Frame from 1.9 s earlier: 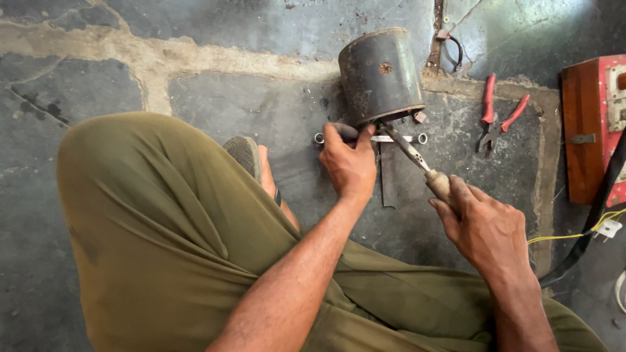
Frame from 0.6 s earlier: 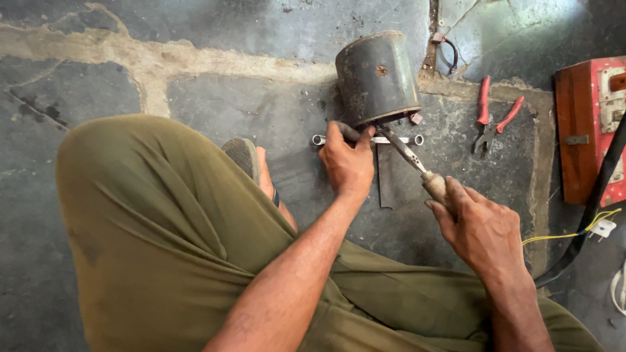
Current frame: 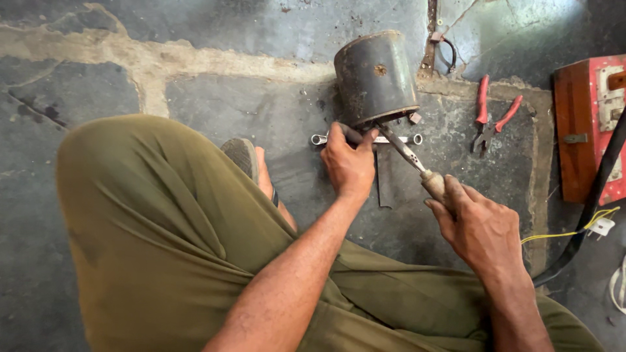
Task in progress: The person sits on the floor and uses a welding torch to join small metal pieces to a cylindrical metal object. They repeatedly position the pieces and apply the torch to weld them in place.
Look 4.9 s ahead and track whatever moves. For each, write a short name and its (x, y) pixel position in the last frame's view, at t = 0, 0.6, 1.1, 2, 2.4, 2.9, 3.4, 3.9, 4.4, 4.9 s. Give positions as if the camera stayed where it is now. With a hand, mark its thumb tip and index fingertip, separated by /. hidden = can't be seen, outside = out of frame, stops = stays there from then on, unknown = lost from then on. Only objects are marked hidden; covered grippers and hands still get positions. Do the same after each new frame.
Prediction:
soldering iron with pale handle: (422, 170) (427, 174) (429, 186) (460, 193) (456, 193) (453, 191) (442, 188) (437, 185) (435, 187) (431, 184)
silver ring wrench: (374, 140) (374, 140) (374, 140) (374, 140) (370, 154) (370, 155) (366, 166) (369, 173) stops
thin curved solder wire: hidden hidden (294, 166) (294, 166) (294, 166) (294, 166) (294, 166) (294, 166) (284, 177) (283, 173)
left hand: (377, 132)/(355, 141) (308, 116)/(298, 113) (473, 44)/(474, 31) (405, 50)/(388, 33) (348, 194)/(353, 153) (344, 192)/(354, 146) (340, 198)/(345, 161) (363, 171)/(352, 155) (363, 175)/(347, 166) (352, 183)/(334, 167)
right hand: (432, 205)/(449, 177) (437, 206)/(450, 184) (443, 216)/(452, 201) (474, 212)/(477, 215) (463, 226)/(478, 219) (459, 225)/(475, 219) (450, 222)/(465, 214) (447, 219)/(462, 208) (445, 218)/(461, 210) (441, 219)/(458, 209)

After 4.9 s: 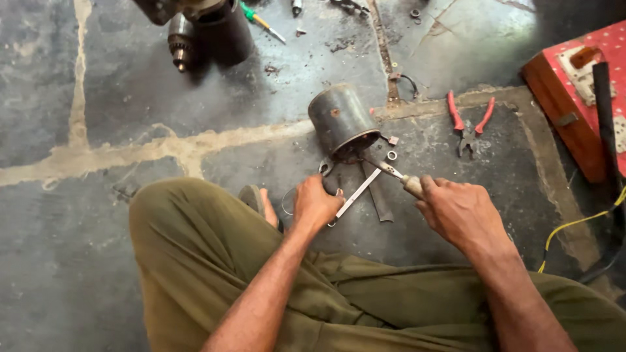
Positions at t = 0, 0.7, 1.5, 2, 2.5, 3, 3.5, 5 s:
left hand: (341, 196)/(327, 188) (331, 178)/(330, 176) (338, 167)/(335, 169) (335, 162)/(335, 165) (335, 160)/(336, 163) stops
right hand: (419, 204)/(432, 191) (416, 201)/(424, 184) (417, 200)/(423, 176) (421, 196)/(430, 172) (412, 198)/(420, 175) (410, 199)/(420, 175) (411, 202)/(418, 177) (410, 207)/(419, 181)

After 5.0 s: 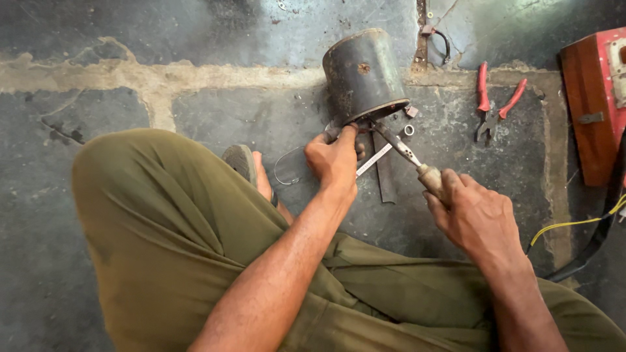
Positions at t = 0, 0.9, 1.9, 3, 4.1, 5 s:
left hand: (352, 124)/(353, 130) (370, 130)/(354, 124) (347, 131)/(333, 91) (350, 130)/(370, 115) (352, 130)/(362, 122) (294, 137)/(296, 122)
right hand: (430, 199)/(446, 172) (422, 198)/(438, 186) (421, 199)/(438, 190) (426, 200)/(441, 193) (425, 197)/(444, 192) (425, 200)/(439, 197)

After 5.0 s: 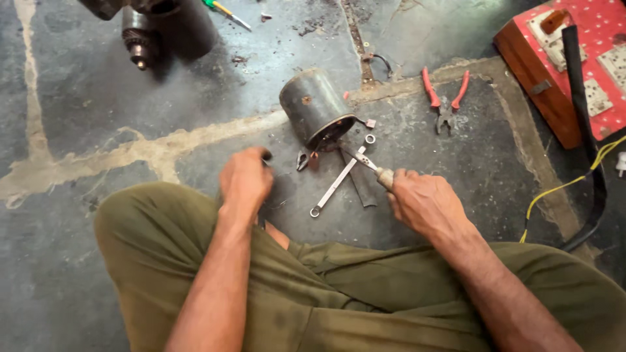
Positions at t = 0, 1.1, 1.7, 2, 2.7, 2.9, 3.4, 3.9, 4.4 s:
soldering iron with pale handle: (376, 169) (375, 166) (374, 165) (377, 163) (376, 166) (375, 169) (375, 168) (358, 163) (357, 161)
left hand: (269, 169)/(270, 157) (324, 156)/(322, 157) (286, 155)/(291, 155) (265, 134)/(267, 133) (249, 156)/(251, 150) (240, 174)/(243, 166) (265, 217)/(269, 203) (325, 164)/(324, 162) (323, 157)/(318, 155)
right hand: (392, 194)/(404, 188) (393, 193)/(408, 186) (392, 191)/(406, 183) (395, 191)/(406, 175) (392, 196)/(407, 188) (389, 197)/(404, 190) (391, 197)/(408, 192) (373, 192)/(384, 184) (372, 190)/(389, 183)

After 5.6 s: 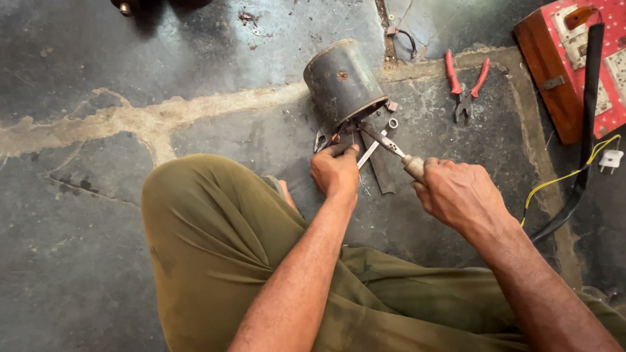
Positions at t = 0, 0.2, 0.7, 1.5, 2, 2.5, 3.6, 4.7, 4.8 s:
left hand: (355, 146)/(346, 145) (356, 146)/(347, 145) (355, 143)/(347, 143) (353, 141)/(345, 139) (352, 141)/(346, 139) (352, 139)/(344, 138) (350, 135)/(343, 134) stops

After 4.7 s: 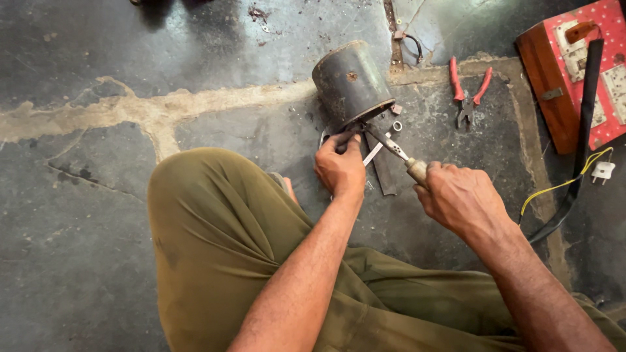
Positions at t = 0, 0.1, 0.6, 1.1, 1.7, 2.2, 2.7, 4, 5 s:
left hand: (355, 135)/(348, 133) (355, 136)/(348, 134) (355, 136)/(349, 133) (355, 134)/(349, 132) (354, 133)/(348, 136) (356, 135)/(341, 142) (342, 149)/(344, 145) (352, 147)/(350, 150) (353, 138)/(354, 144)

